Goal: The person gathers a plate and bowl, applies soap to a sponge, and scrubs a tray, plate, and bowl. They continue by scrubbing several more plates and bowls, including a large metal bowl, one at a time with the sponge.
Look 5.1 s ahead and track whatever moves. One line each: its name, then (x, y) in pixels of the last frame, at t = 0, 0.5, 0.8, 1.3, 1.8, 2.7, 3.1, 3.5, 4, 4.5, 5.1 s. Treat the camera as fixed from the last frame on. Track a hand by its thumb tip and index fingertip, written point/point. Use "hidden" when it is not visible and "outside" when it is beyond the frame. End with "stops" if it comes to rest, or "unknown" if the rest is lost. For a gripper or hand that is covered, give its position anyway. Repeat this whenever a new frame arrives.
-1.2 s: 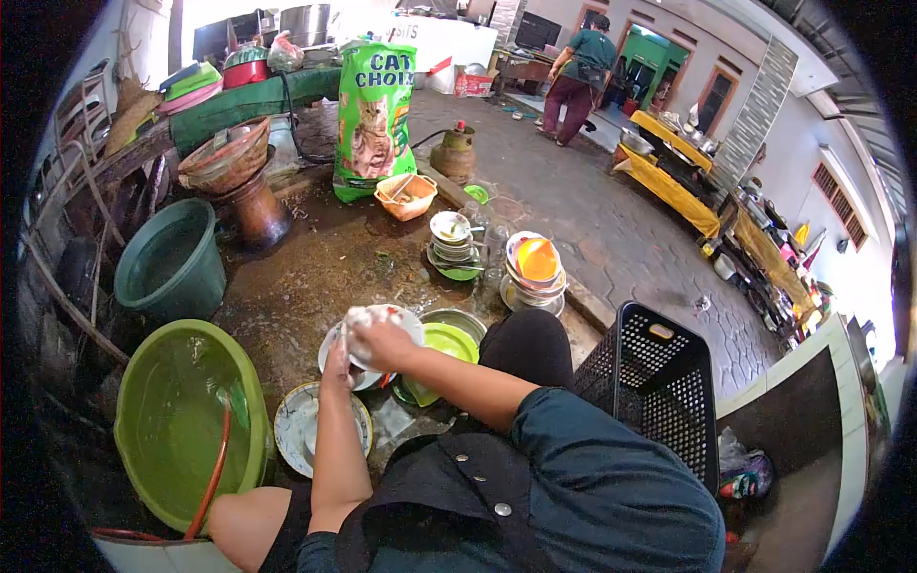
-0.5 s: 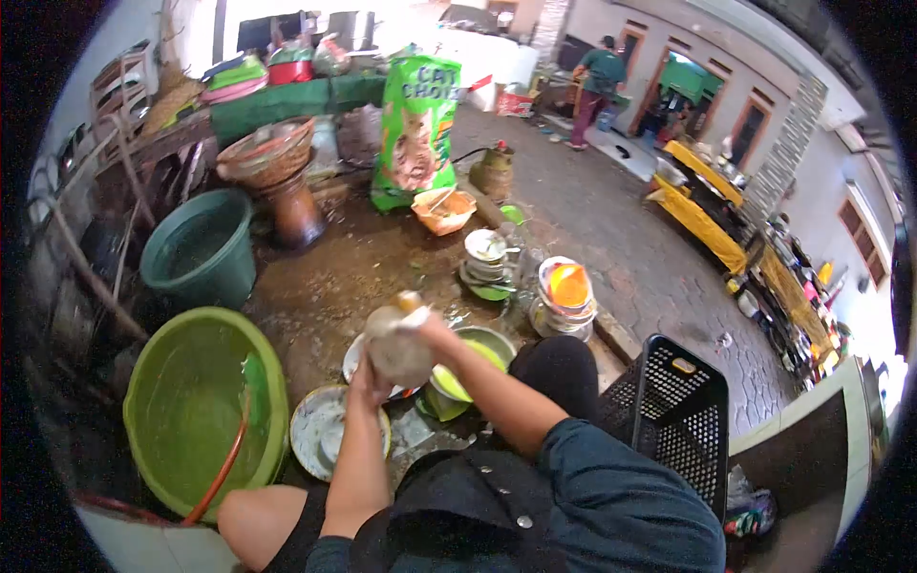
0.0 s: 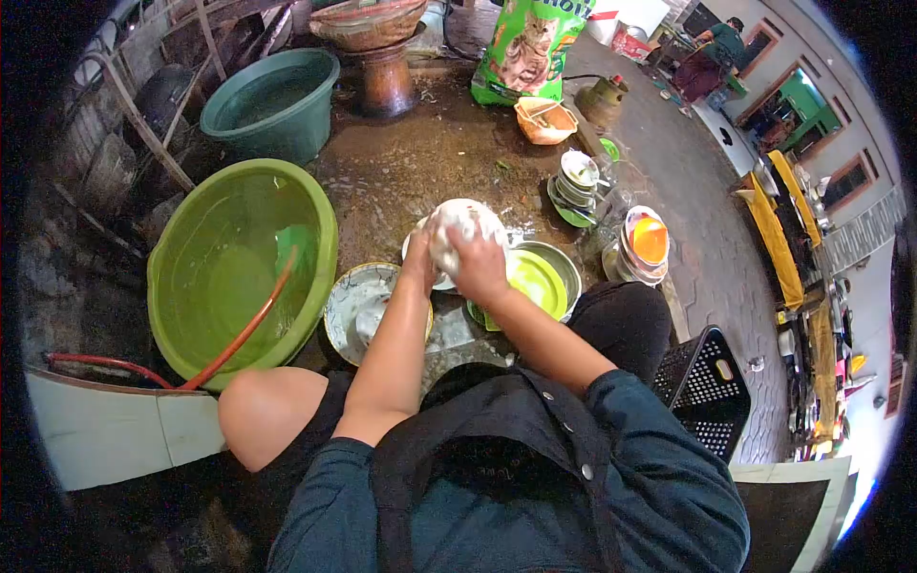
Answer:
soapy yellow sponge: (453, 239) (464, 242) (477, 203) (502, 222) (559, 187) (559, 206) (545, 210) (543, 215) (505, 228) (442, 264) (464, 223)
white bowl with red flowers: (467, 235) (461, 239) (468, 263) (392, 309) (386, 325) (390, 315) stops
white bowl with red flowers: hidden hidden (427, 251) (427, 251) (427, 251) (427, 251) (434, 250) (433, 242) (431, 232) (434, 246) (456, 262)
left hand: (435, 213)/(455, 212) (442, 210)/(456, 209) (456, 217)/(468, 216) (404, 271)/(401, 263) (418, 344)/(418, 341) (380, 190)/(400, 198) (413, 263)/(416, 264) (421, 249)/(420, 254) (418, 223)/(407, 213) (404, 235)/(413, 233) (419, 239)/(440, 241)
right hand: (447, 251)/(449, 226) (459, 260)/(465, 227) (475, 229)/(476, 196) (500, 229)/(506, 207) (562, 188)/(561, 175) (565, 217)/(565, 187) (549, 231)/(549, 194) (547, 231)/(542, 199) (501, 238)/(503, 216) (447, 276)/(442, 254) (458, 252)/(451, 228)

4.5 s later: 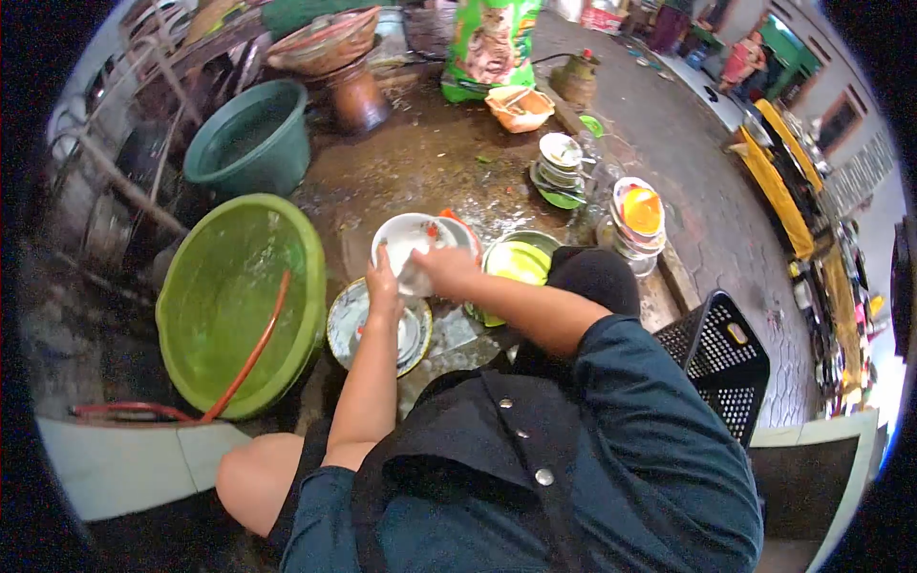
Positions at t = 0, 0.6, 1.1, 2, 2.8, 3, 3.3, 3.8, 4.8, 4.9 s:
soapy yellow sponge: (421, 269) (434, 227) (435, 250) (460, 188) (399, 226) (429, 218) (432, 199) (430, 202) (501, 178) (502, 182)
white bowl with red flowers: (411, 254) (434, 265) (434, 265) (413, 244) (406, 264) (379, 262) (380, 318) (385, 332) (375, 329) (375, 329)
white dish with blue flowers: (451, 244) (451, 244) (451, 244) (451, 244) (451, 244) (451, 244) (451, 244) (451, 244) (435, 257) (436, 258)
left hand: (381, 247)/(392, 243) (393, 249)/(416, 247) (405, 247)/(426, 245) (357, 236)/(388, 220) (361, 236)/(390, 229) (348, 239)/(366, 240) (396, 308)/(388, 317) (419, 339)/(406, 340) (414, 280)/(410, 283) (415, 280)/(411, 284)
right hand: (428, 280)/(420, 260) (432, 256)/(421, 234) (428, 285)/(419, 251) (438, 202)/(459, 176) (416, 258)/(398, 223) (431, 234)/(432, 206) (430, 220)/(437, 192) (436, 224)/(437, 185) (498, 200)/(507, 167) (498, 203)/(508, 172)

